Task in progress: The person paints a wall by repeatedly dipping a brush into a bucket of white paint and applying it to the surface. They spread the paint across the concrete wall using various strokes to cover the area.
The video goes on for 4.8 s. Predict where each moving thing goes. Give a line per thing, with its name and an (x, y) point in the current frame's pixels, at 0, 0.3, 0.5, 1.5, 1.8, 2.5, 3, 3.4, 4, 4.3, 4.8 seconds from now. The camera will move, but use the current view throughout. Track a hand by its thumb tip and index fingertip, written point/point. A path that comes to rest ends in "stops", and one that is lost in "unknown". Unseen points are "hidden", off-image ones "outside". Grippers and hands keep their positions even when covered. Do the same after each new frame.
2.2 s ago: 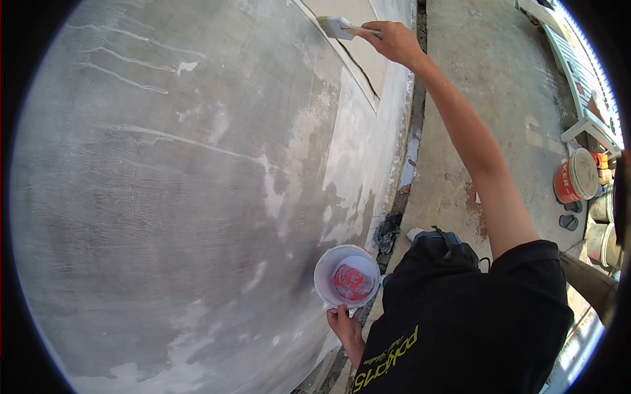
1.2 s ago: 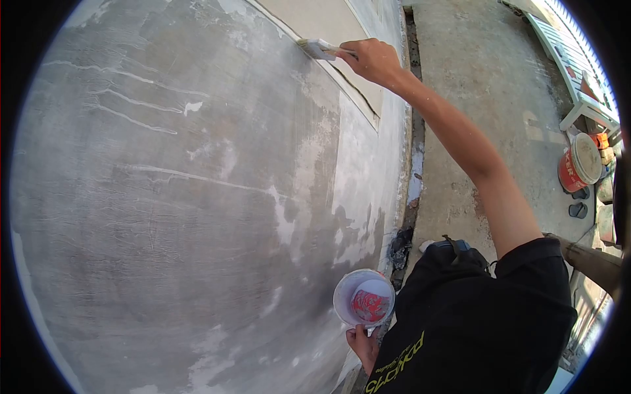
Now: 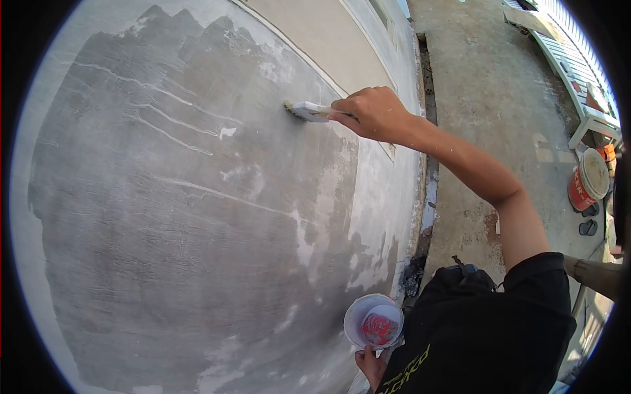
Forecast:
paint brush: (314, 112) (318, 206) (334, 148) (350, 161) (361, 99) (362, 172) (364, 147) (359, 215) (365, 176) (364, 234) (372, 163)
right hand: (336, 116)/(340, 113) (348, 209)/(348, 198) (357, 146)/(358, 140) (372, 162)/(371, 157) (377, 107)/(378, 104) (382, 173)/(380, 170) (382, 155)/(382, 152) (381, 215)/(378, 208) (384, 188)/(384, 180) (387, 235)/(384, 229) (389, 174)/(390, 168)

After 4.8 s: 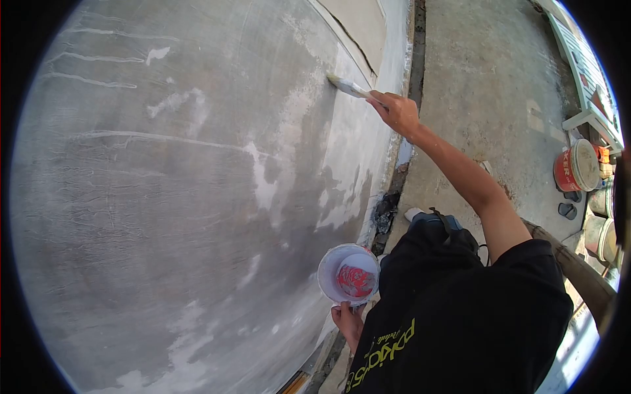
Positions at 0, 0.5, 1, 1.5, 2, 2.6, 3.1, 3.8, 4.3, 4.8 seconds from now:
paint brush: (351, 89) (345, 165) (358, 245) (358, 248) (353, 239) (361, 235) (354, 90) (354, 106) (360, 92) (359, 111)
small paint bucket with red inner bottom: (349, 275) (351, 264) (350, 258) (348, 260) (354, 253) (352, 248) (349, 261) (345, 268) (343, 270) (342, 272)
left hand: (346, 301)/(343, 306) (346, 291)/(342, 296) (352, 281)/(345, 288) (351, 282)/(346, 290) (350, 279)/(345, 286) (346, 276)/(341, 280) (345, 288)/(340, 292) (342, 294)/(337, 297) stops
right hand: (371, 103)/(372, 96) (364, 176)/(363, 168) (371, 243)/(367, 238) (368, 247)/(365, 243) (373, 235)/(375, 228) (381, 231)/(378, 224) (381, 96)/(378, 89) (377, 119)/(375, 111) (379, 94)/(379, 90) (378, 125)/(378, 118)

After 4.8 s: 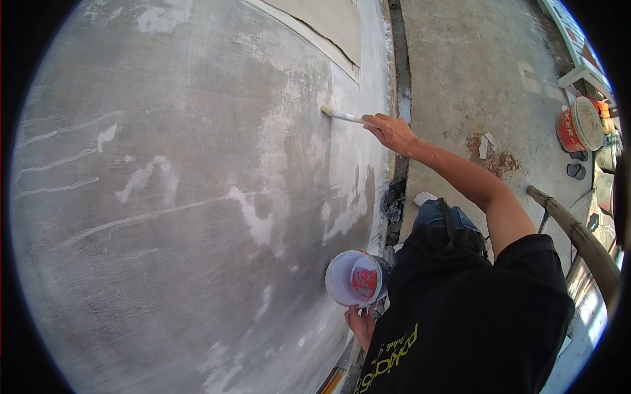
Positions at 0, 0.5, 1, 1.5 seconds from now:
paint brush: (344, 116) (346, 97) (341, 139) (345, 175)
right hand: (367, 128)/(366, 120) (369, 101)/(367, 95) (365, 151)/(363, 143) (368, 175)/(365, 167)

